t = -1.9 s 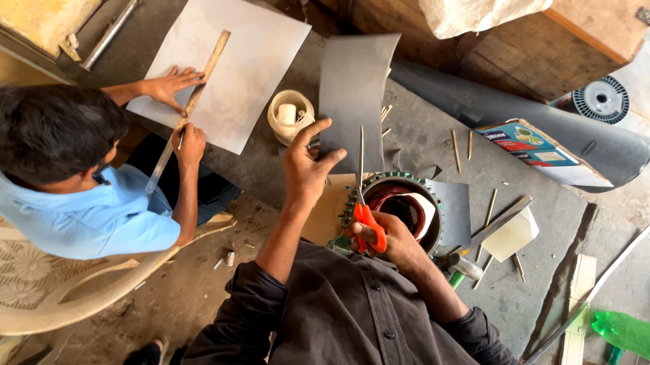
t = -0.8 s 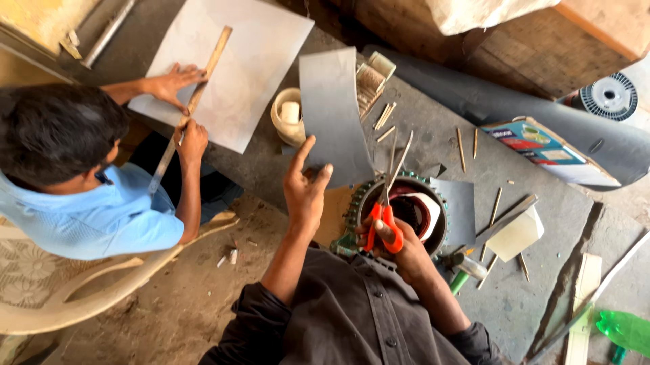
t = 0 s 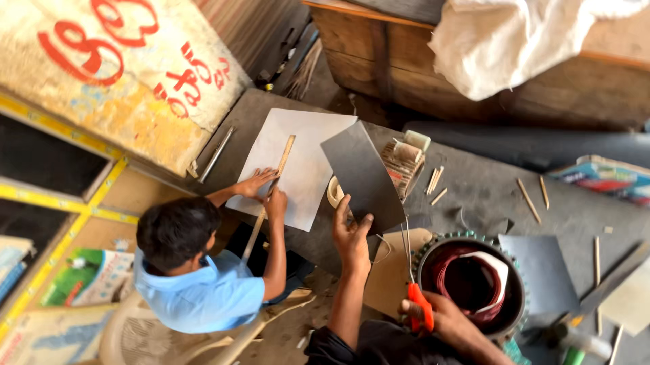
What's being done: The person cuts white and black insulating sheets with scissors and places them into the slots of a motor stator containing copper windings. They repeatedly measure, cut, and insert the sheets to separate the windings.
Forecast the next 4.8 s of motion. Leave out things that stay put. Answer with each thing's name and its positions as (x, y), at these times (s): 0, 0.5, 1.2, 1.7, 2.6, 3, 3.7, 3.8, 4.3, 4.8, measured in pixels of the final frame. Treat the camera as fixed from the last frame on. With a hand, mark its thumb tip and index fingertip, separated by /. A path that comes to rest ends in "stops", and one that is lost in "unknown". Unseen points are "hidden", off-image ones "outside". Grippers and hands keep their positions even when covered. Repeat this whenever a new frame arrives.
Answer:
black insulating sheet: (364, 177) (382, 182) (393, 189) (389, 189) stops
left hand: (369, 218)/(348, 197) (386, 235)/(364, 198) (396, 239)/(372, 202) (390, 239)/(369, 200) (389, 239)/(370, 201) (389, 242)/(368, 204) stops
right hand: (405, 304)/(403, 311) (397, 304)/(396, 314) (399, 292)/(398, 304) (400, 291)/(399, 304) (398, 292)/(398, 306) stops

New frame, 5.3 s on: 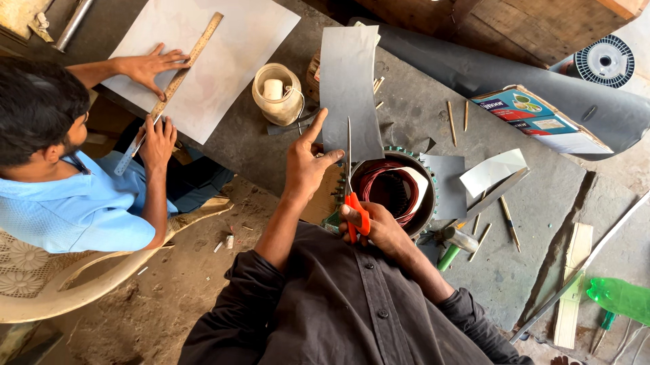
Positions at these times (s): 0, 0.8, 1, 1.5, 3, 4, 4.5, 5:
orange-handled scissors: (350, 195) (346, 194) (349, 191) (352, 181) (354, 161) (417, 175) (434, 218) (436, 213)
black insulating sheet: (349, 93) (339, 96) (343, 97) (346, 105) (332, 146) (334, 171) (303, 164) (320, 170)
left hand: (343, 155)/(325, 108) (337, 156)/(318, 110) (338, 159)/(319, 112) (344, 169)/(325, 122) (312, 183)/(304, 153) (323, 211)/(316, 193) (286, 181)/(275, 167) (290, 171)/(284, 149)
right hand: (345, 205)/(341, 216) (340, 206)/(340, 220) (342, 205)/(343, 218) (348, 193)/(346, 207) (352, 159)/(344, 174) (380, 152)/(373, 168) (422, 222)/(435, 236) (463, 211)/(468, 207)

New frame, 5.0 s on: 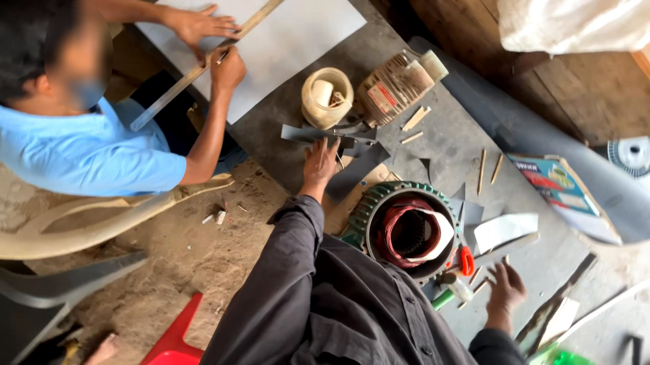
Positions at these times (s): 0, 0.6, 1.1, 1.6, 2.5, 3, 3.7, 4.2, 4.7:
black insulating sheet: (357, 170) (357, 170) (435, 236) (457, 292) (433, 253) (422, 236) (418, 227) (425, 218) (429, 228)
left hand: (334, 161)/(336, 137) (334, 175)/(332, 153) (468, 233)/(479, 218) (623, 323)/outside (585, 292)/(606, 282) (456, 225)/(459, 228) (465, 225)/(466, 227) (445, 206)/(451, 212) (436, 200)/(446, 202)
right hand: (500, 259)/(505, 255) (499, 306)/(501, 305) (459, 253)/(488, 223) (474, 268)/(486, 259) (459, 244)/(464, 239) (448, 248)/(455, 240) (464, 245)/(465, 241) (470, 236)/(466, 219) (462, 226)/(443, 209)

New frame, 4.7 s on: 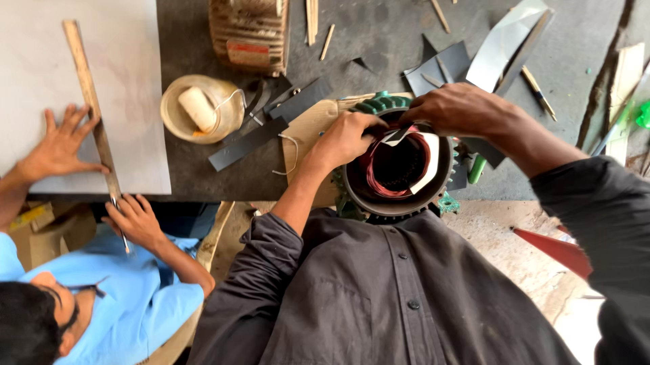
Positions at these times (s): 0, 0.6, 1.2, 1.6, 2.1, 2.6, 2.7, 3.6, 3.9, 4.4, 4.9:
orange-handled scissors: (439, 81) (439, 81) (439, 81) (439, 81) (439, 81) (439, 81) (439, 81) (439, 81) (439, 81) (439, 81) (496, 114)
black insulating sheet: (406, 127) (421, 128) (432, 138) (448, 141) (444, 135) (458, 141) (457, 138) (465, 142) (458, 130) (437, 123) (412, 170)
left hand: (373, 133)/(386, 121) (404, 132)/(393, 134) (386, 132)/(389, 129) (402, 131)/(395, 135) (402, 121)/(416, 119) (436, 115)/(455, 112) (449, 121)/(463, 111) (430, 119)/(436, 111) (418, 118)/(417, 107) (388, 147)/(383, 149) (369, 190)/(369, 184)
right hand: (423, 123)/(392, 123) (420, 125)/(408, 124) (417, 126)/(405, 125) (452, 144)/(439, 132) (444, 165)/(450, 163) (449, 168)/(453, 168) (450, 166)/(453, 166) (457, 176)/(459, 177) (486, 171)/(493, 159) (528, 156)/(527, 151) (491, 129)/(505, 120)

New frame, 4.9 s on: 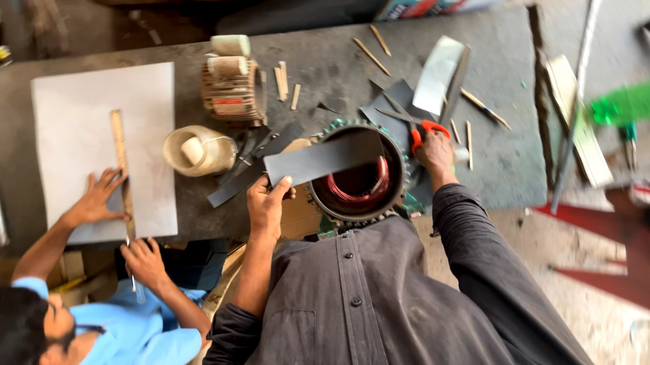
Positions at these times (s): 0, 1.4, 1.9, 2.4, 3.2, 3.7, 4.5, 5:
orange-handled scissors: (416, 124) (416, 150) (331, 178) (328, 161) (318, 156) (332, 139) (324, 158) (327, 141)
black insulating sheet: (323, 158) (233, 150) (237, 134) (227, 139) (202, 154) (200, 156) (259, 197) (256, 192)
left hand: (287, 178)/(289, 175) (214, 162)/(204, 158) (214, 148)/(207, 148) (205, 151)/(202, 153) (194, 157)/(194, 156) (186, 162)/(186, 159) (239, 194)/(251, 197) (205, 207)/(245, 204)
right hand: (414, 136)/(426, 127) (409, 165)/(397, 162) (320, 209)/(319, 200) (311, 193)/(309, 190) (300, 188)/(302, 190) (312, 176)/(306, 172) (301, 209)/(302, 193) (302, 182)/(309, 171)

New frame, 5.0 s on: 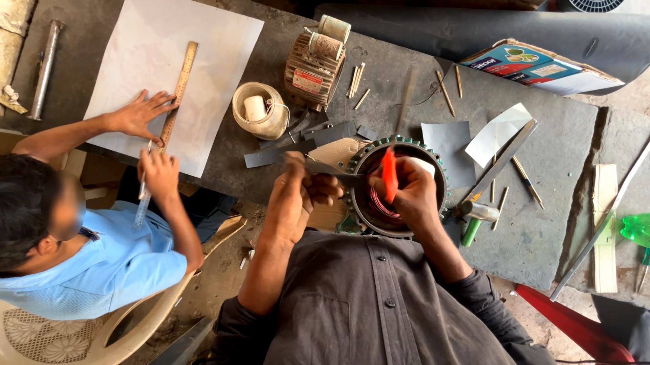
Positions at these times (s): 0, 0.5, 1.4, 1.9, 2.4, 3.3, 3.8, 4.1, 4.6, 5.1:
orange-handled scissors: (391, 157) (358, 192) (360, 180) (362, 177) (380, 173) (376, 183) (361, 186) (363, 181) (366, 175) (498, 181)
black insulating sheet: (333, 172) (299, 122) (298, 105) (298, 98) (299, 83) (307, 113) (314, 95) (317, 98) (314, 97) (337, 134)
left hand: (290, 166)/(322, 179) (316, 138)/(301, 121) (329, 128)/(295, 116) (327, 128)/(291, 108) (312, 130)/(272, 107) (318, 129)/(286, 102) (344, 118)/(296, 92) (346, 124)/(301, 97) (349, 128)/(301, 91) (332, 132)/(331, 123)
right hand: (375, 181)/(383, 174) (357, 220)/(350, 207) (359, 203)/(355, 201) (361, 198)/(360, 201) (379, 196)/(370, 190) (377, 202)/(362, 199) (362, 208)/(350, 205) (367, 202)/(352, 204) (368, 195)/(359, 199) (476, 188)/(490, 202)

